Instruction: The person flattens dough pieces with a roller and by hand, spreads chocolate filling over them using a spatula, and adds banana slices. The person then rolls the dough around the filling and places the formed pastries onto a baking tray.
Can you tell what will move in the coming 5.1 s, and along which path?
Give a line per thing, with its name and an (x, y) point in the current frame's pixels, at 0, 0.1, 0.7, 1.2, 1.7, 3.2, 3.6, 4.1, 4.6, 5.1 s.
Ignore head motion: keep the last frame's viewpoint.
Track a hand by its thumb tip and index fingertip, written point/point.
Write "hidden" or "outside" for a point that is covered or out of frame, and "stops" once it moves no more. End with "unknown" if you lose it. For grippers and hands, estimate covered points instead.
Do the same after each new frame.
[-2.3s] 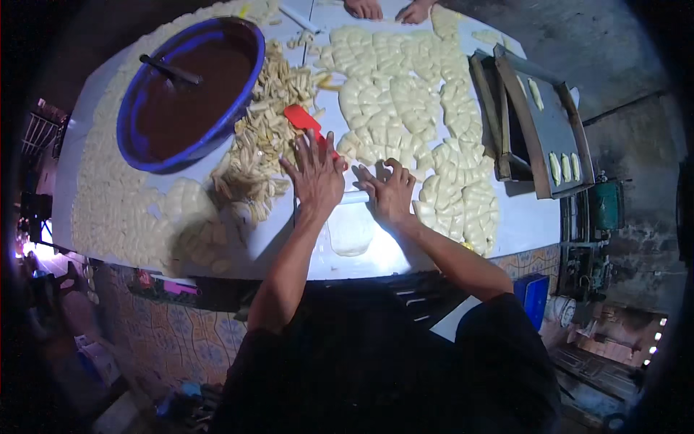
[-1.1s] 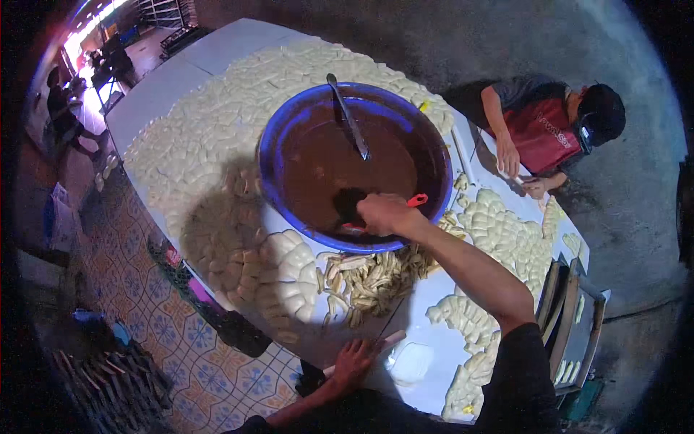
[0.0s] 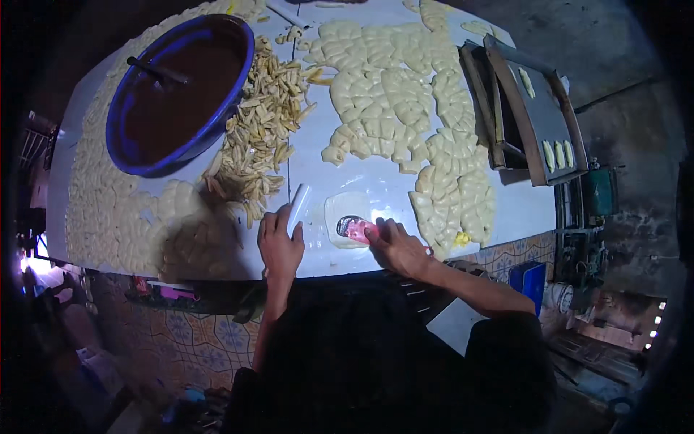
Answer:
red spatula: (371, 231) (371, 233) (325, 138) stops
white rolling pin: (290, 225) (288, 224) (281, 243) (267, 235) stops
pale dough piece: (347, 219) (347, 219) (347, 219) (347, 219) (349, 221) (342, 193) (349, 251) stops
pale dough piece: hidden hidden hidden hidden hidden hidden (410, 168) (402, 182) (349, 219) (352, 222)
banana slice: hidden hidden (270, 183) (339, 211) (346, 228) hidden hidden hidden hidden hidden
left hand: (297, 224)/(289, 203) (295, 224)/(287, 204) (295, 236)/(281, 217) (316, 222)/(312, 204) (338, 224)/(337, 218) (330, 189)/(317, 159) (338, 254)/(346, 229) (314, 244)/(306, 226) (333, 214)/(320, 195) (354, 246)/(329, 206)
right hand: (376, 246)/(370, 226) (384, 249)/(374, 231) (270, 176)/(274, 170) (346, 210)/(333, 202) (352, 226)/(347, 219) (360, 183)/(362, 164) (371, 250)/(355, 236) (390, 183)/(394, 181) (359, 219)/(356, 201) (363, 232)/(359, 210)

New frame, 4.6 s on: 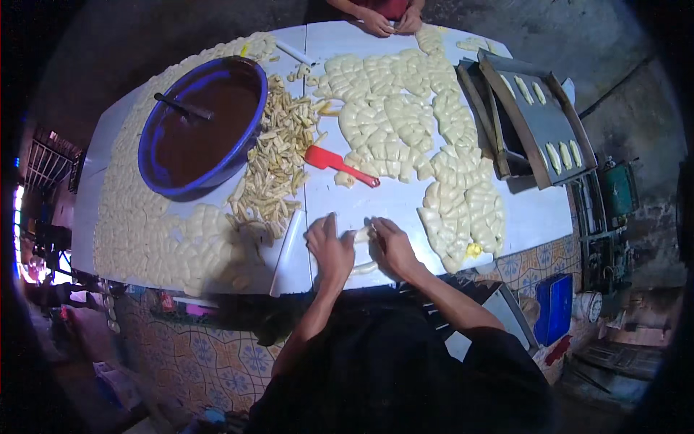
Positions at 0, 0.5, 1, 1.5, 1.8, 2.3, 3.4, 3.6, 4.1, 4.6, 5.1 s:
red spatula: (337, 164) (337, 164) (337, 164) (337, 164) (337, 164) (324, 159) (294, 141) (384, 229) (388, 243) (366, 163) (366, 163)
white rolling pin: (286, 253) (286, 253) (356, 228) (358, 236) (351, 200) (309, 235) (307, 243) (304, 239) (304, 239) (306, 254) (296, 239)
banana slice: hidden hidden hidden hidden hidden hidden hidden hidden hidden (288, 203) (323, 195)
left hand: (350, 232)/(336, 214) (370, 260)/(345, 224) (338, 238)/(342, 225) (348, 224)/(331, 200) (330, 159)/(309, 139) (325, 235)/(323, 213) (316, 252)/(312, 230) (316, 244)/(308, 221) (311, 244)/(305, 221) (314, 259)/(313, 240) (304, 251)/(301, 232)
right hand: (374, 235)/(370, 218) (378, 248)/(374, 228) (381, 233)/(376, 218) (374, 220)/(371, 205) (367, 180)/(363, 164) (325, 159)/(333, 152) (295, 161)/(283, 168) (391, 241)/(367, 231) (404, 248)/(396, 241) (292, 206)/(296, 200) (326, 198)/(315, 191)

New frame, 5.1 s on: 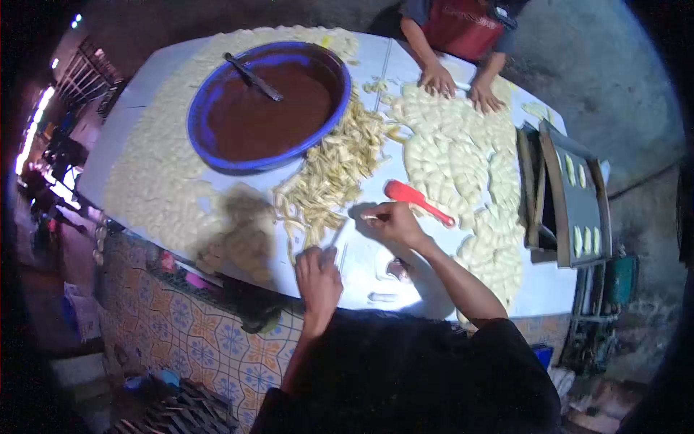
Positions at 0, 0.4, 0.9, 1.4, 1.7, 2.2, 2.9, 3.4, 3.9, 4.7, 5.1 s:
pale dough piece: (384, 297) (384, 297) (384, 297) (384, 297) (384, 297) (384, 297) (384, 297) (371, 299) (508, 257) (567, 206) (567, 206)
pale dough piece: (393, 264) (393, 264) (395, 260) (396, 255) (394, 253) (397, 242) (391, 270) (373, 292) (515, 247) (570, 206) (570, 206)
banana slice: (370, 217) (394, 254) (394, 263) hidden hidden hidden hidden hidden hidden hidden hidden
left hand: (334, 265)/(338, 247) (385, 256)/(387, 248) (381, 273)/(383, 267) (379, 262)/(389, 248) (378, 258)/(381, 252) (387, 226)/(376, 198) (377, 274)/(385, 254) (363, 300)/(363, 273) (341, 236)/(338, 221) (344, 253)/(339, 242) (362, 255)/(361, 247)
right hand: (373, 221)/(363, 211) (404, 263)/(403, 251) (401, 281)/(397, 271) (404, 269)/(400, 255) (408, 260)/(408, 246) (414, 234)/(423, 216) (407, 278)/(398, 261) (380, 302)/(375, 277) (524, 256)/(517, 243) (528, 297)/(541, 283) (456, 322)/(473, 309)

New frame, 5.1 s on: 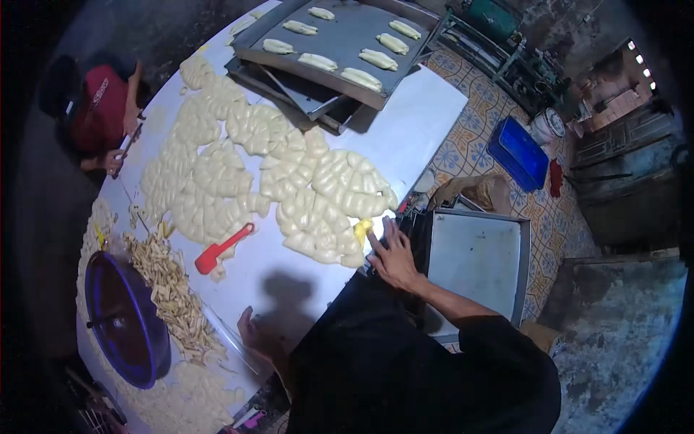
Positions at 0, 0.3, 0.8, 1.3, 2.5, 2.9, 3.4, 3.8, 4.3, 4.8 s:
red spatula: (222, 247) (222, 247) (222, 247) (222, 247) (222, 247) (222, 247) (221, 249) (184, 285) (185, 292) (185, 292)
left hand: (252, 316)/(248, 309) (246, 351)/(242, 345) (248, 377)/(242, 372) (252, 373)/(246, 369) (248, 366)/(244, 362) (245, 365)/(244, 363) (245, 365)/(241, 360) (253, 362)/(249, 360) (236, 335)/(232, 328) (265, 227)/(247, 200)
right hand: (372, 254)/(369, 229) (348, 288)/(337, 277) (278, 295)/(260, 275) (303, 334)/(278, 319) (291, 337)/(267, 323) (234, 282)/(222, 283) (245, 238)/(236, 227) (219, 304)/(210, 294) (265, 201)/(258, 188) (268, 202)/(273, 198)

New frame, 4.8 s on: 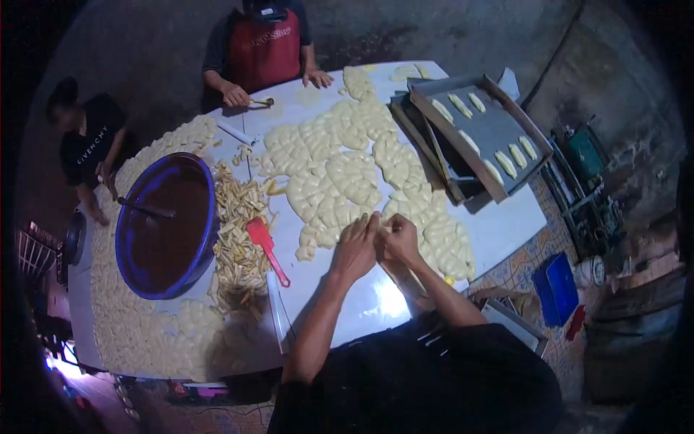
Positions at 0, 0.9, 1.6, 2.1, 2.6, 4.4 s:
white rolling pin: (278, 311) (278, 311) (278, 311) (278, 311) (277, 306) (338, 307)
pale dough piece: (385, 228) (342, 281) (336, 301) (338, 308) (331, 296) (331, 296)
left hand: (371, 242)/(373, 213) (343, 283)/(343, 273) (336, 313)/(320, 291) (361, 320)/(331, 291) (288, 330)/(269, 317) (326, 305)/(313, 286)
right hand: (385, 226)/(389, 224) (349, 277)/(345, 268) (355, 304)/(349, 283) (355, 318)/(344, 293) (360, 307)/(350, 282) (363, 296)/(357, 285)

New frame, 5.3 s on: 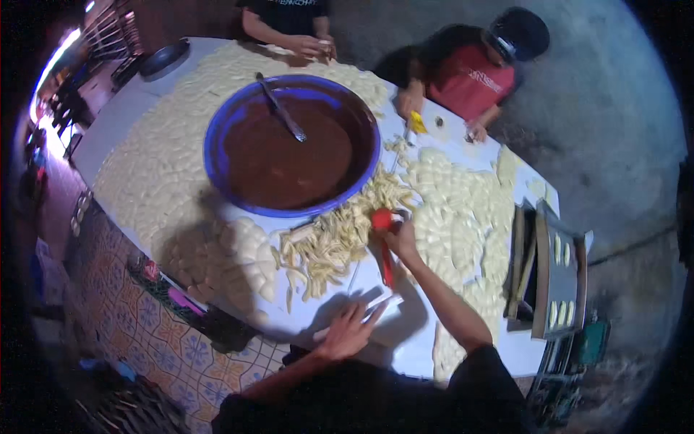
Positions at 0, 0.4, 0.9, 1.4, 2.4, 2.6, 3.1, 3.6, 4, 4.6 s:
red spatula: (384, 239) (328, 165) (323, 176) (325, 175) (400, 341) (397, 341) (400, 249) (390, 241) (382, 233) (382, 233)
white rolling pin: (356, 316) (334, 318) (334, 320) (334, 319) (331, 309) (330, 310) (327, 314) (326, 310) (319, 311) (319, 311)
banana slice: hidden hidden hidden hidden hidden hidden hidden (360, 209) (397, 288) (379, 322)
left hand: (365, 325)/(384, 297) (339, 324)/(344, 299) (340, 327)/(342, 298) (341, 324)/(344, 298) (336, 310)/(336, 291) (334, 309)/(334, 290) (332, 313)/(329, 293) (332, 311)/(330, 292) (360, 309)/(364, 293) (372, 317)/(378, 312)
right hand: (381, 220)/(392, 209) (321, 182)/(312, 175) (310, 196)/(313, 193) (304, 201)/(308, 192) (385, 346)/(391, 329) (391, 354)/(396, 333) (395, 249)/(395, 233) (349, 219)/(349, 211) (403, 289)/(404, 288) (382, 328)/(383, 321)

